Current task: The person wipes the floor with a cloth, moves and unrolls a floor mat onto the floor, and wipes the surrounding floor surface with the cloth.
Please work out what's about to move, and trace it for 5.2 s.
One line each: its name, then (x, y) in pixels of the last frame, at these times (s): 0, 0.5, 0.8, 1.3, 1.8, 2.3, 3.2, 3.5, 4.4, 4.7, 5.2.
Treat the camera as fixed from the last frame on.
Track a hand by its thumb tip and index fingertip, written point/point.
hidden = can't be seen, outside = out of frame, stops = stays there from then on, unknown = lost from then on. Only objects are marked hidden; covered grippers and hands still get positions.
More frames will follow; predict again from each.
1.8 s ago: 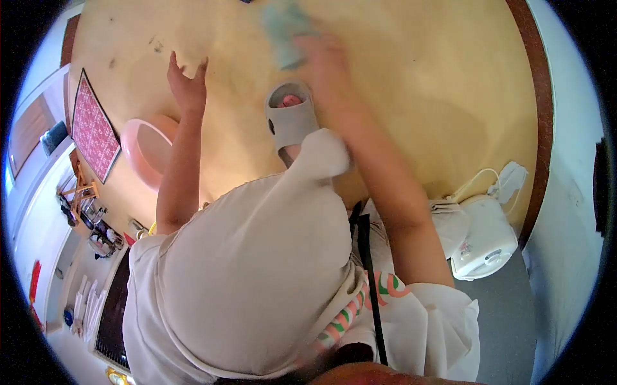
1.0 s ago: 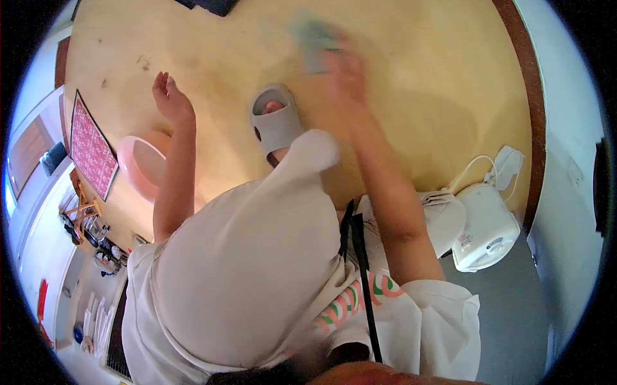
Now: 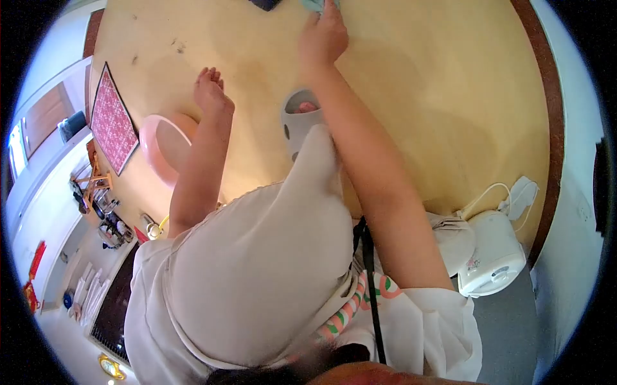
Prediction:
green cleaning cloth: (314, 5) (238, 53) (267, 47) (328, 70) (507, 177) (512, 225) (503, 213) (488, 176) (483, 174) (494, 184) (480, 164)
long red floral mat with black backing: (265, 4) (265, 4) (265, 4) (265, 4) (265, 4) (265, 4) outside outside outside outside outside
left hand: (206, 70)/(205, 67) (191, 70)/(193, 63) (247, 56)/(231, 42) (226, 54)/(231, 48) (179, 64)/(170, 62) (196, 6)/(195, 3) outside (332, 34)/(341, 29) (391, 16)/(381, 0) (486, 126)/(487, 112) (455, 145)/(459, 138)
right hand: (306, 12)/(326, 1) (254, 53)/(249, 46) (286, 45)/(274, 39) (343, 74)/(328, 68) (513, 191)/(512, 182) (515, 237)/(515, 232) (502, 227)/(504, 217) (491, 192)/(491, 180) (489, 187)/(489, 173) (497, 199)/(500, 184) (510, 157)/(493, 148)

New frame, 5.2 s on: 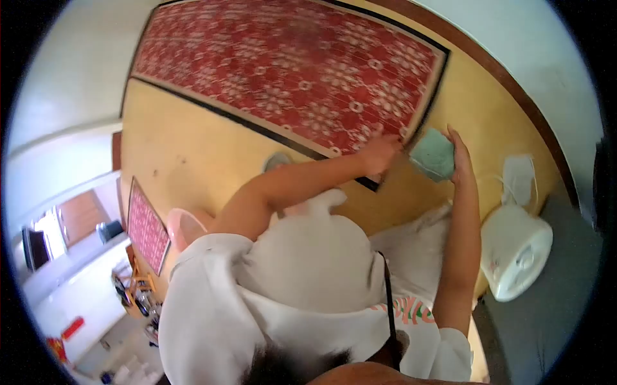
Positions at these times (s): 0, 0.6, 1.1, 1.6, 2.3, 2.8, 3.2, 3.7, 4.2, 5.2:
green cleaning cloth: (433, 155) (433, 133) (433, 137) (435, 132) (436, 134) (411, 125) (402, 159) (395, 156) (495, 113) hidden
long red floral mat with black backing: (289, 73) (281, 75) (279, 72) (274, 75) (277, 74) (291, 62) stops
left hand: (399, 154)/(402, 147) (242, 111)/(243, 117) (236, 113)/(239, 119) (227, 117)/(231, 123) (221, 116)/(218, 122) (283, 79)/(274, 60) (316, 109)/(317, 82) (383, 75)/(377, 75) (447, 62)/(440, 52) unknown
right hand: (452, 126)/(438, 133) (429, 102)/(435, 113) (434, 110)/(440, 122) (435, 102)/(439, 113) (438, 106)/(441, 115) (423, 97)/(415, 100) (402, 128)/(403, 138) (398, 125)/(405, 141) (504, 121)/(499, 118) (562, 177)/(564, 182)

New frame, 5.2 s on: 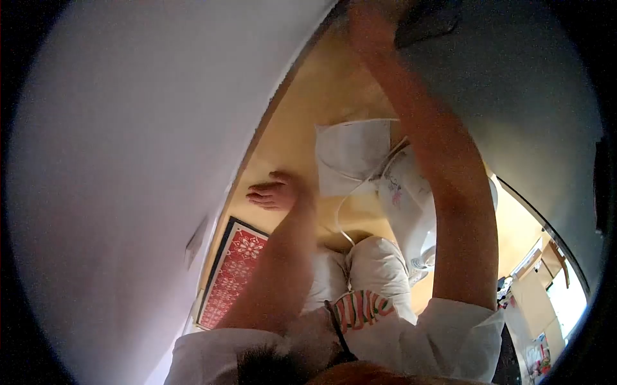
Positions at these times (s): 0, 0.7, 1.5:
green cleaning cloth: hidden (348, 77) (337, 39)
right hand: (358, 15)/(367, 5) (323, 80)/(330, 74) (336, 60)/(337, 52)

